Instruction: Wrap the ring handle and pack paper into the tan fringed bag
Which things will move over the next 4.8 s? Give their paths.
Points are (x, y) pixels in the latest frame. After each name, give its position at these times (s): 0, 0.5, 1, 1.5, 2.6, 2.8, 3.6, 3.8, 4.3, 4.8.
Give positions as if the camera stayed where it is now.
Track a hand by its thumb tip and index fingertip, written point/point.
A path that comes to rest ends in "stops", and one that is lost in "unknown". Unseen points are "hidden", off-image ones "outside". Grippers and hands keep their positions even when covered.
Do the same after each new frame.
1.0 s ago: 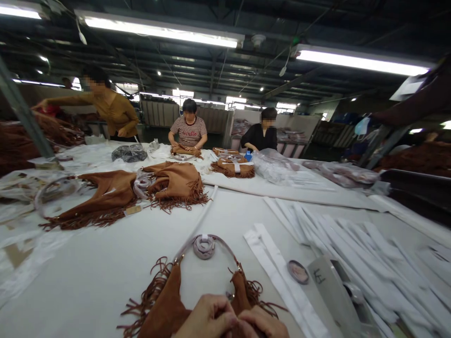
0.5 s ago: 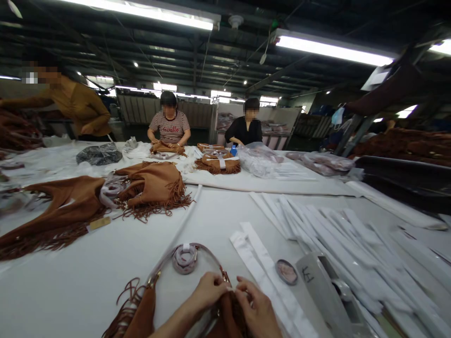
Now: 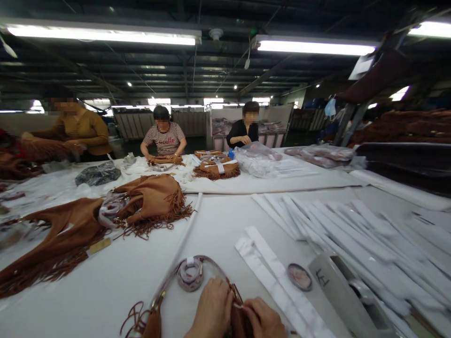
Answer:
tan fringed bag with ring handle: (197, 329) outside outside outside (216, 334) (215, 334) (214, 333) (214, 333) (215, 331) (213, 328)
small hang tag with string loop: hidden hidden hidden hidden hidden hidden (243, 305) (242, 299) (239, 280) (229, 287)
left hand: (232, 293)/(235, 299) (228, 289)/(228, 293) (225, 285)/(223, 295) (237, 291)/(236, 294) (235, 283)/(232, 276) (235, 290)/(234, 289) (223, 275)/(224, 284) (221, 274)/(221, 280) (229, 279)/(226, 265) (227, 282)/(227, 264)
right hand: (247, 304)/(242, 311) (252, 292)/(249, 300) (247, 289)/(243, 294) (246, 291)/(241, 297) (234, 282)/(232, 291) (235, 282)/(233, 294) (235, 283)/(235, 296) (241, 280)/(237, 286) (240, 276)/(238, 273) (230, 285)/(219, 276)

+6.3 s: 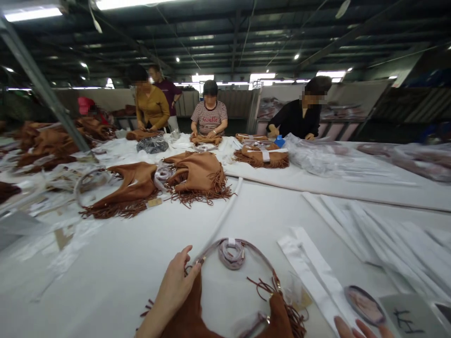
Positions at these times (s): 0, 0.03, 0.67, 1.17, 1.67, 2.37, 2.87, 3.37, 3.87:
tan fringed bag with ring handle: (204, 330) (202, 331) outside outside (218, 337) outside outside outside outside
left hand: (197, 262)/(192, 246) (196, 265)/(192, 247) (186, 255)/(188, 257) (188, 240)/(189, 239) (182, 247)/(177, 236) outside outside outside outside

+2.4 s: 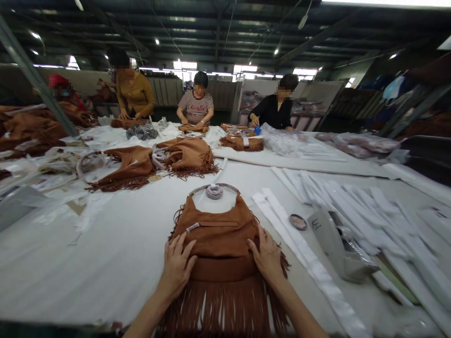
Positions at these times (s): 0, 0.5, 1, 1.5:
left hand: (191, 256)/(195, 242) (207, 288)/(211, 283) (211, 283)/(211, 275) (199, 292)/(208, 278)
right hand: (252, 240)/(259, 226) (229, 292)/(228, 290) (226, 287)/(226, 283) (239, 294)/(230, 276)

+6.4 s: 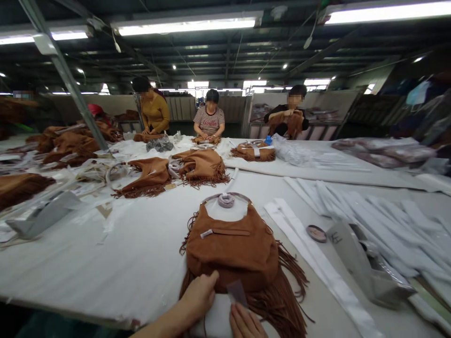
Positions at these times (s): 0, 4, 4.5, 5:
translucent white wrapping strip: (237, 295) hidden hidden outside
left hand: (210, 288)/(218, 281) (226, 218)/(223, 215) (227, 217)/(225, 218) (225, 207)/(222, 202)

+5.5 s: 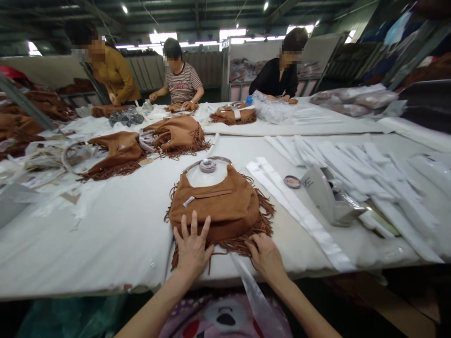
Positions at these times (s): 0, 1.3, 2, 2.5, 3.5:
tan fringed bag with ring handle: (214, 207) (219, 201) (218, 201) (218, 202) (218, 198)
left hand: (213, 241)/(210, 217) (206, 230)/(219, 209) (202, 231)/(216, 212) (199, 272)/(214, 247) (204, 254)/(197, 235)
right hand: (249, 240)/(249, 244) (258, 214)/(255, 214) (246, 221)/(234, 213) (244, 236)/(233, 215) (226, 227)/(218, 221)

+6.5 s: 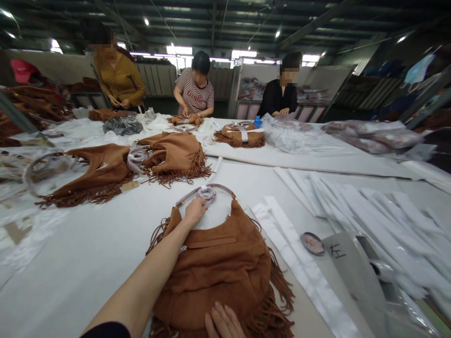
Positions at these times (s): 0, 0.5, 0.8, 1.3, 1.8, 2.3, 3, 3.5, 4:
tan fringed bag with ring handle: (213, 268) (209, 265) (209, 267) (208, 272) (208, 281) (208, 283) (207, 278) (209, 281) (213, 276)
left hand: (207, 206)/(206, 206) (186, 324)/(192, 272) (182, 310)/(189, 294) (173, 320)/(187, 308) (175, 324)/(191, 302) (202, 307)/(199, 305) (248, 281)/(239, 281) (246, 295)/(237, 279) (184, 270)/(183, 255)
right hand: (215, 328)/(204, 318) (232, 323)/(228, 270) (234, 315)/(233, 291) (253, 309)/(241, 298) (274, 334)/(271, 288) (280, 295)/(282, 304) (265, 291)/(275, 303) (270, 288)/(276, 301) (242, 314)/(238, 293)

